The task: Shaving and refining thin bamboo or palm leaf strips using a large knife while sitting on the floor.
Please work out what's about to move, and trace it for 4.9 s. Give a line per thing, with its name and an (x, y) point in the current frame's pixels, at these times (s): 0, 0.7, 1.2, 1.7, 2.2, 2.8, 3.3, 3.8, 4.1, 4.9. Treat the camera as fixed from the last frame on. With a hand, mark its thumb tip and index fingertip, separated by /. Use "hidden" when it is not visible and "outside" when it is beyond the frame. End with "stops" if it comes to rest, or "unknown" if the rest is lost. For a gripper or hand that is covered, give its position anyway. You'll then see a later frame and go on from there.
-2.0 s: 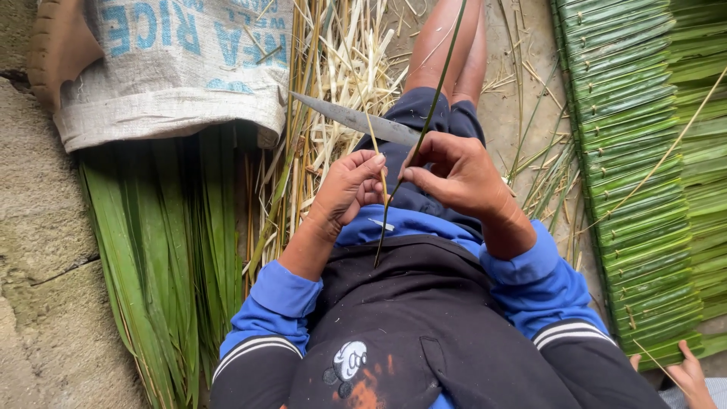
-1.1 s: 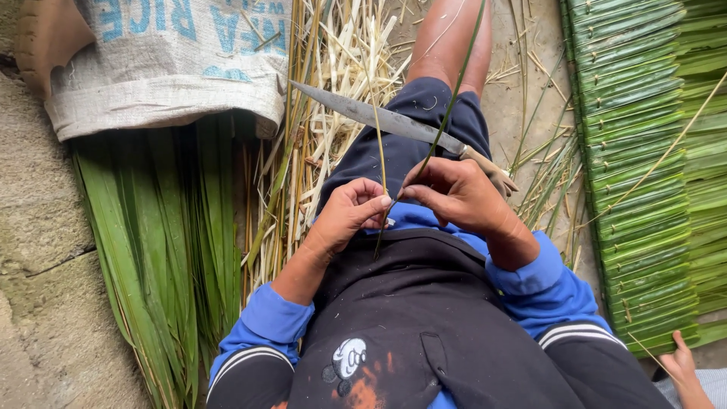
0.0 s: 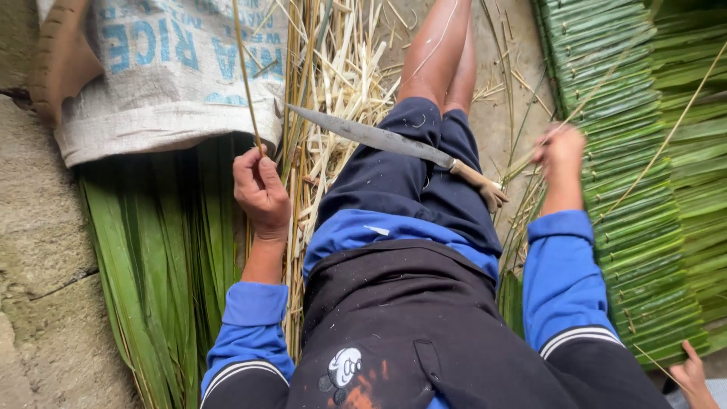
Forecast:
large knife with wooden handle: (398, 144) (398, 144) (398, 144) (398, 144) (396, 142) (405, 128) (471, 80) (433, 95) (442, 92) (429, 103)
thin green strip: (591, 97) (534, 96) hidden hidden hidden hidden hidden hidden hidden hidden
thin yellowish strip: (245, 80) (276, 113) (271, 144) (234, 130) hidden hidden hidden hidden hidden hidden
narrow pale strip: hidden hidden hidden hidden hidden hidden (298, 112) (275, 128) (280, 136) hidden
left hand: (262, 155)/(266, 145) (287, 223)/(287, 216) (271, 247)/(275, 244) (244, 222)/(248, 213) (299, 177)/(302, 158) (285, 169)/(281, 157) (285, 178)/(284, 172) (267, 174)/(261, 164) (266, 191)/(255, 177) (306, 208)/(298, 199)
right hand: (553, 129)/(551, 128) (529, 168)/(527, 153) (512, 255)/(514, 253) (515, 208)/(525, 205) (439, 159)/(443, 143) (441, 165)/(444, 146) (462, 157)/(464, 160) (446, 166)/(450, 167) (448, 162)/(451, 165) (444, 168)/(445, 167)

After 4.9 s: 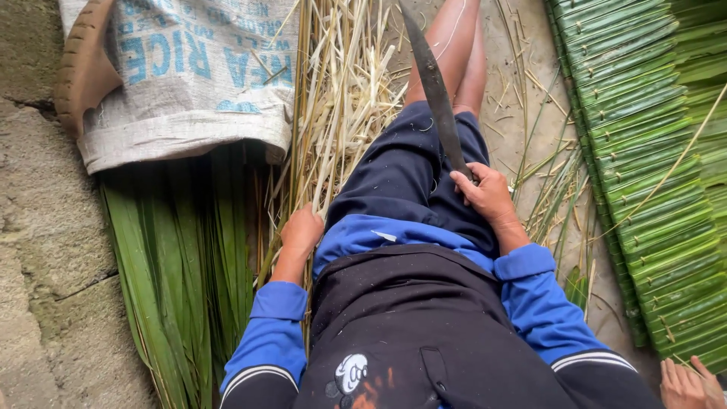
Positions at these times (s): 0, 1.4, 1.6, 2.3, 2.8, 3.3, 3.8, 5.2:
large knife with wooden handle: (441, 111) (447, 117) (445, 118) (445, 118) (444, 114) (445, 112) (472, 88) (412, 99)
long pale pointed strip: hidden hidden hidden (343, 109) (347, 134) (341, 112) (382, 97) (408, 129)
left hand: (317, 216)/(310, 206) (347, 124)/(332, 113) (345, 121)/(334, 111) (334, 150)/(333, 138) (341, 161)/(346, 166) (338, 129)/(343, 115) (380, 73)/(392, 65) (395, 58)/(401, 60)
right hand: (456, 176)/(457, 176) (459, 184)/(463, 183) (458, 188)/(464, 185) (457, 188)/(462, 185) (457, 186)/(460, 184) (458, 194)/(475, 195) (496, 162)/(485, 165) (396, 155)/(434, 142)

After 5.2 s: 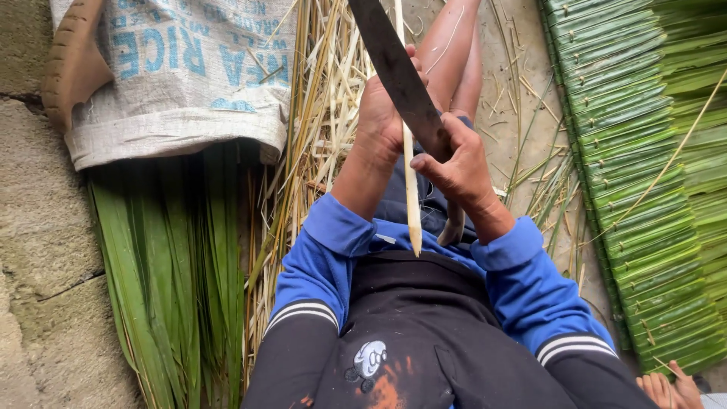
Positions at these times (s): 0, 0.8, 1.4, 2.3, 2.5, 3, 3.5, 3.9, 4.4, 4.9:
large knife with wooden handle: (411, 100) (370, 123) (370, 127) (373, 128) (365, 134) (349, 155) (380, 130) (392, 83) (348, 125) (348, 125)
long pale pointed strip: (407, 131) (389, 126) (390, 128) (390, 119) (388, 120) (364, 108) (344, 103) (338, 109) (348, 110) (347, 111)
short pale shaving: hidden hidden hidden hidden (397, 176) (392, 199) (430, 201) hidden hidden hidden
left hand: (395, 59)/(401, 60) (387, 64)/(397, 53) (385, 68)/(393, 59) (379, 59)/(389, 50) (380, 60)/(389, 52) (359, 49)/(369, 42) (337, 54)/(341, 49) (332, 87)/(350, 84) (342, 77)/(356, 65) (338, 80)/(352, 65)
right hand: (397, 158)/(434, 145) (386, 164)/(396, 153) (393, 154)/(399, 169) (392, 167)/(407, 167) (396, 156)/(400, 181) (385, 164)/(393, 198) (433, 165)/(419, 188) (380, 111)/(391, 105) (347, 171)/(377, 152) (351, 182)/(376, 150)

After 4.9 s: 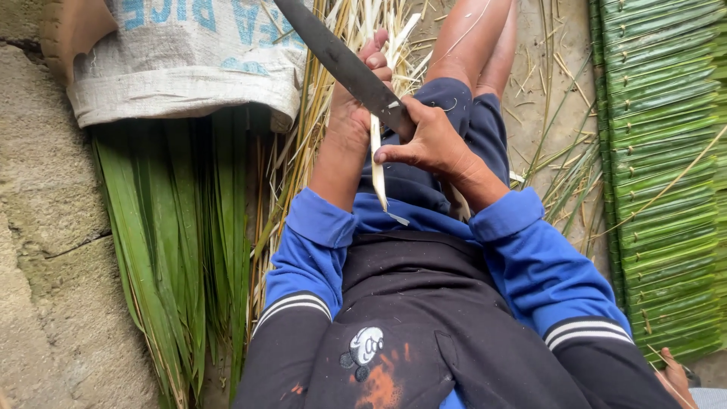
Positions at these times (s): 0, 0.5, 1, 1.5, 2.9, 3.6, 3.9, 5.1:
large knife with wooden handle: (375, 95) (380, 91) (360, 110) (338, 167) (384, 167) (371, 163) (369, 160) (436, 44)
long pale pointed strip: (373, 80) (379, 76) (373, 86) (352, 66) (348, 110) (352, 115) (351, 114) (410, 121)
left hand: (366, 43)/(383, 27) (371, 40)/(391, 22) (365, 39)/(383, 27) (343, 7)/(364, 0) (345, 177)/(356, 171) (352, 177)/(364, 189) (352, 173)/(370, 177) (391, 224)/(393, 191)
right hand: (372, 160)/(402, 126) (380, 151)/(405, 120) (386, 136)/(399, 147) (383, 181)/(404, 185) (371, 177)/(390, 149) (371, 178)/(392, 162) (364, 178)/(388, 153) (401, 65)/(423, 52)

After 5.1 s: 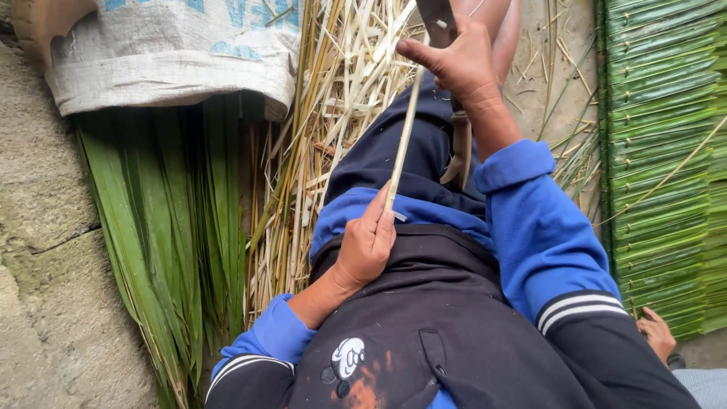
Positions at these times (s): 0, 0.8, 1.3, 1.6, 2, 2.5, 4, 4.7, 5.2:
large knife with wooden handle: (438, 25) (457, 18) (453, 17) (459, 17) (470, 23) (467, 30) (438, 54) (414, 56) (411, 52)
long pale pointed strip: (411, 108) (425, 103) (426, 104) (428, 105) (433, 103) (428, 103) (408, 113) (403, 114) (399, 116)
right hand: (401, 47)/(424, 33) (425, 32)/(440, 21) (435, 30)/(441, 26) (431, 28)/(445, 35) (462, 5)/(464, 47) (421, 47)/(462, 8) (392, 81)/(428, 58) (399, 73)/(409, 69) (408, 57)/(416, 81)

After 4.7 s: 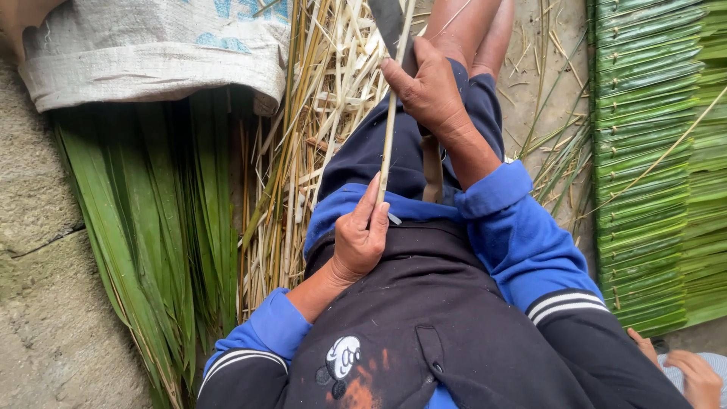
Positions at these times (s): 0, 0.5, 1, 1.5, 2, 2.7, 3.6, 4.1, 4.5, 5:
large knife with wooden handle: (402, 48) (399, 43) (395, 66) (379, 61) (396, 72) (374, 75) (356, 88) (361, 84) (372, 90) (354, 131)
long pale pointed strip: (392, 108) (388, 110) (380, 116) (378, 115) (377, 102) (371, 104) (365, 98) (311, 91) (317, 91) (326, 85)
long pale shaving: hidden hidden hidden hidden hidden hidden (380, 41) (356, 56) (399, 52) (399, 52)
left hand: (383, 207)/(378, 175) (379, 205)/(374, 174) (377, 204)/(372, 171) (376, 201)/(372, 168) (375, 193)/(371, 162) (374, 197)/(368, 167) (360, 168)/(357, 144) (319, 147)/(319, 120) (328, 147)/(318, 124) (334, 150)/(345, 136)
right hand: (388, 65)/(398, 61) (396, 49)/(404, 73) (371, 81)/(405, 83) (385, 68)/(394, 98) (361, 114)/(412, 95) (369, 89)/(375, 106) (368, 99)/(384, 125) (382, 83)/(396, 140) (376, 120)/(383, 102) (356, 154)/(377, 128)

